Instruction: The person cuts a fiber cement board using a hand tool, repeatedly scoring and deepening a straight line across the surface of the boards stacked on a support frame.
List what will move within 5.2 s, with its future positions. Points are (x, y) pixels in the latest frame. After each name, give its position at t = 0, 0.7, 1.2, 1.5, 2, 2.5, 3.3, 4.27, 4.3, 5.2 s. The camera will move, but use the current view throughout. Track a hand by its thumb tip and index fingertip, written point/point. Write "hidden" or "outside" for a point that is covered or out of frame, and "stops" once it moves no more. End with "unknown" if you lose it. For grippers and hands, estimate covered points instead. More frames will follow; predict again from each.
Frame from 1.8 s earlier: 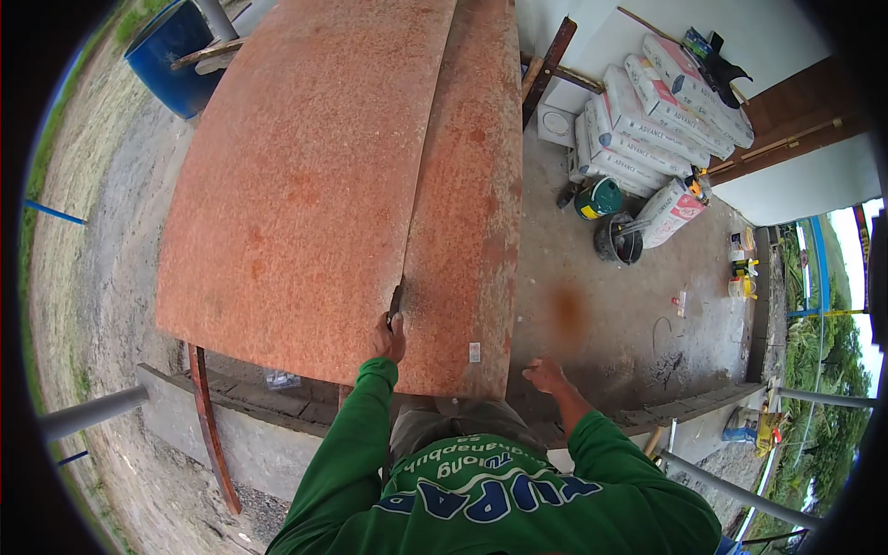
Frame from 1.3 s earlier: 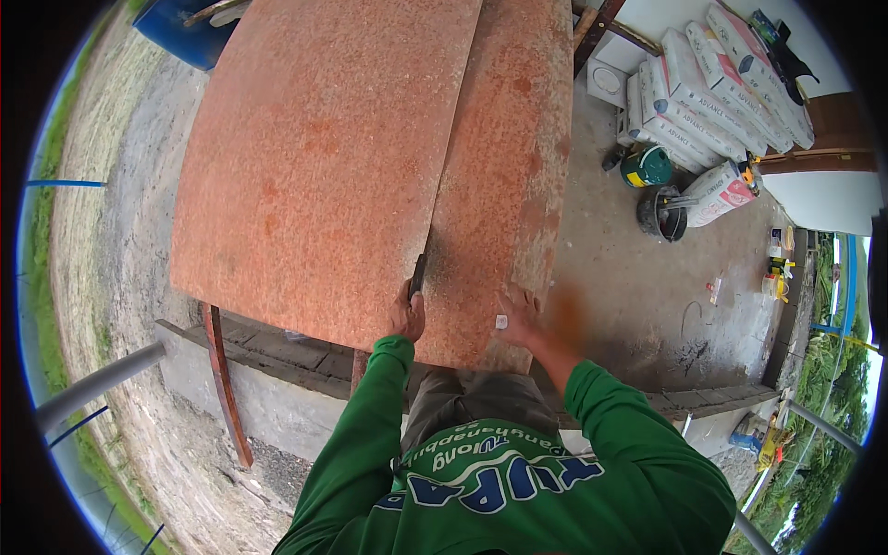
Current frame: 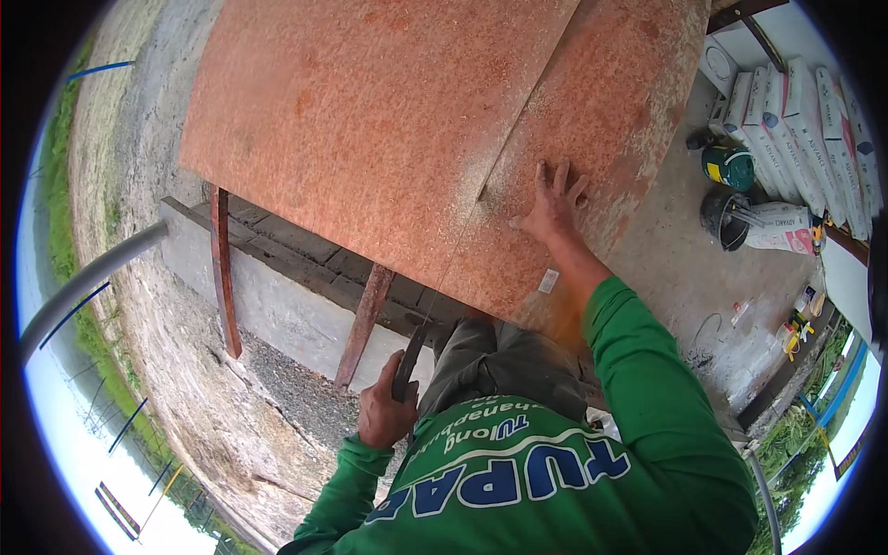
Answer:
hand saw with black handle: (413, 350) (420, 298) (404, 341) (446, 224) (445, 217) (449, 205) (427, 311) (463, 292) (462, 256) (475, 214)
left hand: (415, 372)/(402, 334) (418, 327)/(411, 292) (411, 356)/(399, 318) (442, 264)/(429, 232) (436, 261)/(425, 230) (443, 232)/(438, 206) (415, 372)/(408, 349) (458, 308)/(453, 290) (448, 335)/(441, 313) (460, 247)/(455, 226)

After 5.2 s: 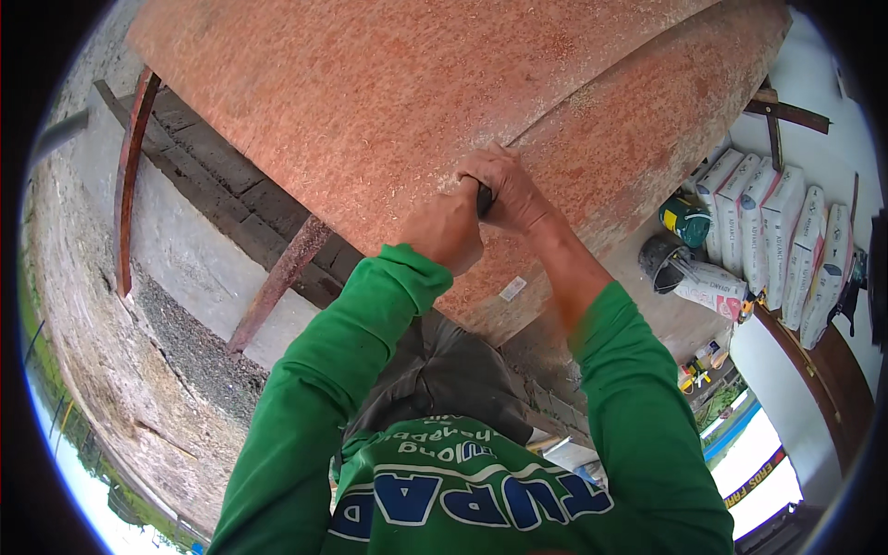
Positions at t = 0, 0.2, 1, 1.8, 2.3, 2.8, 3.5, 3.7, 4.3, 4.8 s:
hand saw with black handle: (483, 197) (437, 260) (440, 237) (442, 251) (454, 230) (439, 267) (406, 299) (438, 239) (463, 216) (474, 206)
left hand: (451, 226)/(453, 201) (396, 347)/(392, 313) (420, 271)/(420, 245) (391, 342)/(386, 313) (409, 320)/(405, 291) (421, 283)/(418, 260) (362, 391)/(355, 357) (415, 278)/(416, 247) (431, 248)/(432, 221) (449, 236)/(444, 210)
right hand: (449, 213)/(454, 193) (393, 315)/(394, 310) (426, 243)/(429, 228) (395, 304)/(399, 298) (414, 282)/(417, 274) (422, 261)/(428, 247) (365, 351)/(365, 346) (423, 258)/(422, 238) (438, 240)/(439, 219) (447, 225)/(450, 201)

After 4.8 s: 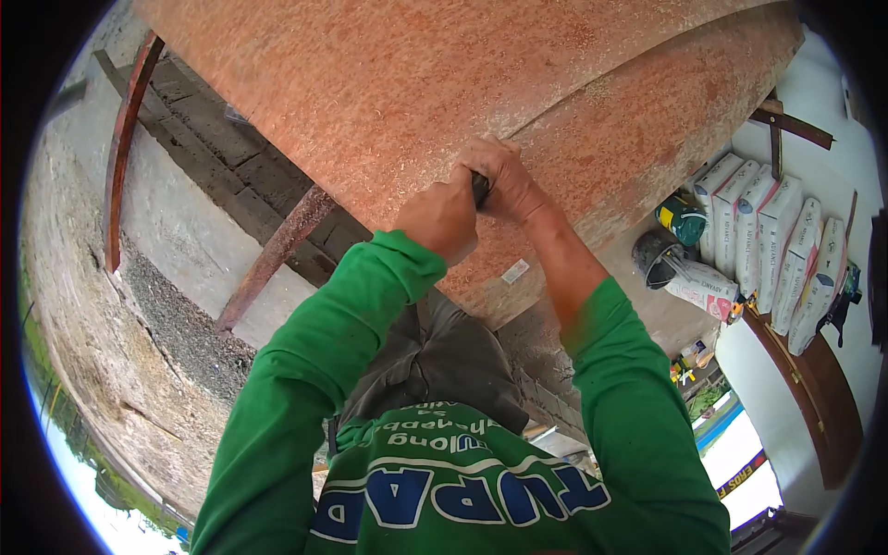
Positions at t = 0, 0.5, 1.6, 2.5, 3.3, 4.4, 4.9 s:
hand saw with black handle: (479, 186) (467, 232) (413, 263) (411, 256) (397, 293) (399, 289) (414, 252)
left hand: (452, 215)/(448, 188) (423, 322)/(381, 263) (373, 420)/(341, 340) (358, 367)/(351, 318) (378, 311)/(375, 267) (379, 320)/(379, 273) (358, 361)/(358, 312)
right hand: (450, 204)/(455, 179) (474, 198)/(479, 186) (363, 339)/(364, 334) (357, 325)/(365, 323) (387, 278)/(392, 271) (391, 282)/(399, 272) (368, 320)/(371, 315)

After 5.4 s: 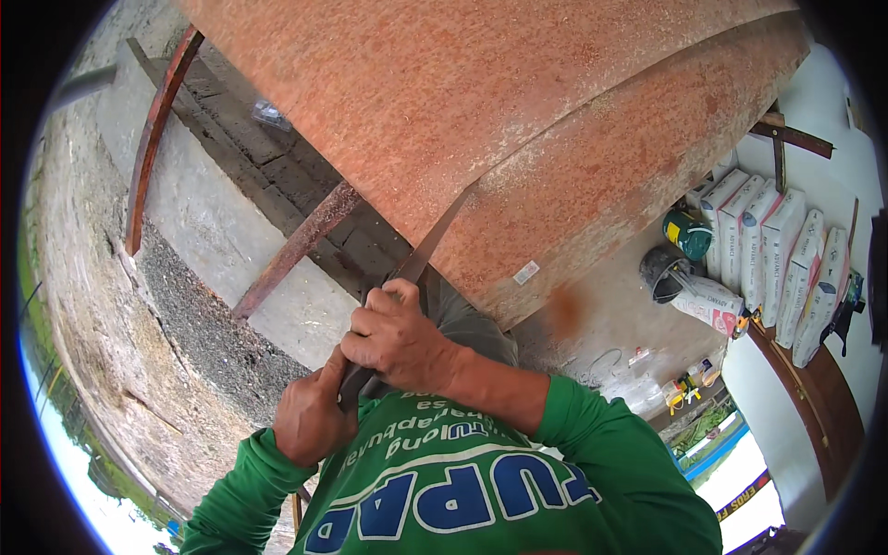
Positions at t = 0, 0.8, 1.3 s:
hand saw with black handle: (409, 272) (450, 209) (437, 227)
left hand: (358, 371)/(356, 320) (424, 242)/(425, 216) (411, 260)/(415, 223)
right hand: (369, 326)/(372, 327) (430, 230)/(431, 207) (421, 230)/(427, 218)

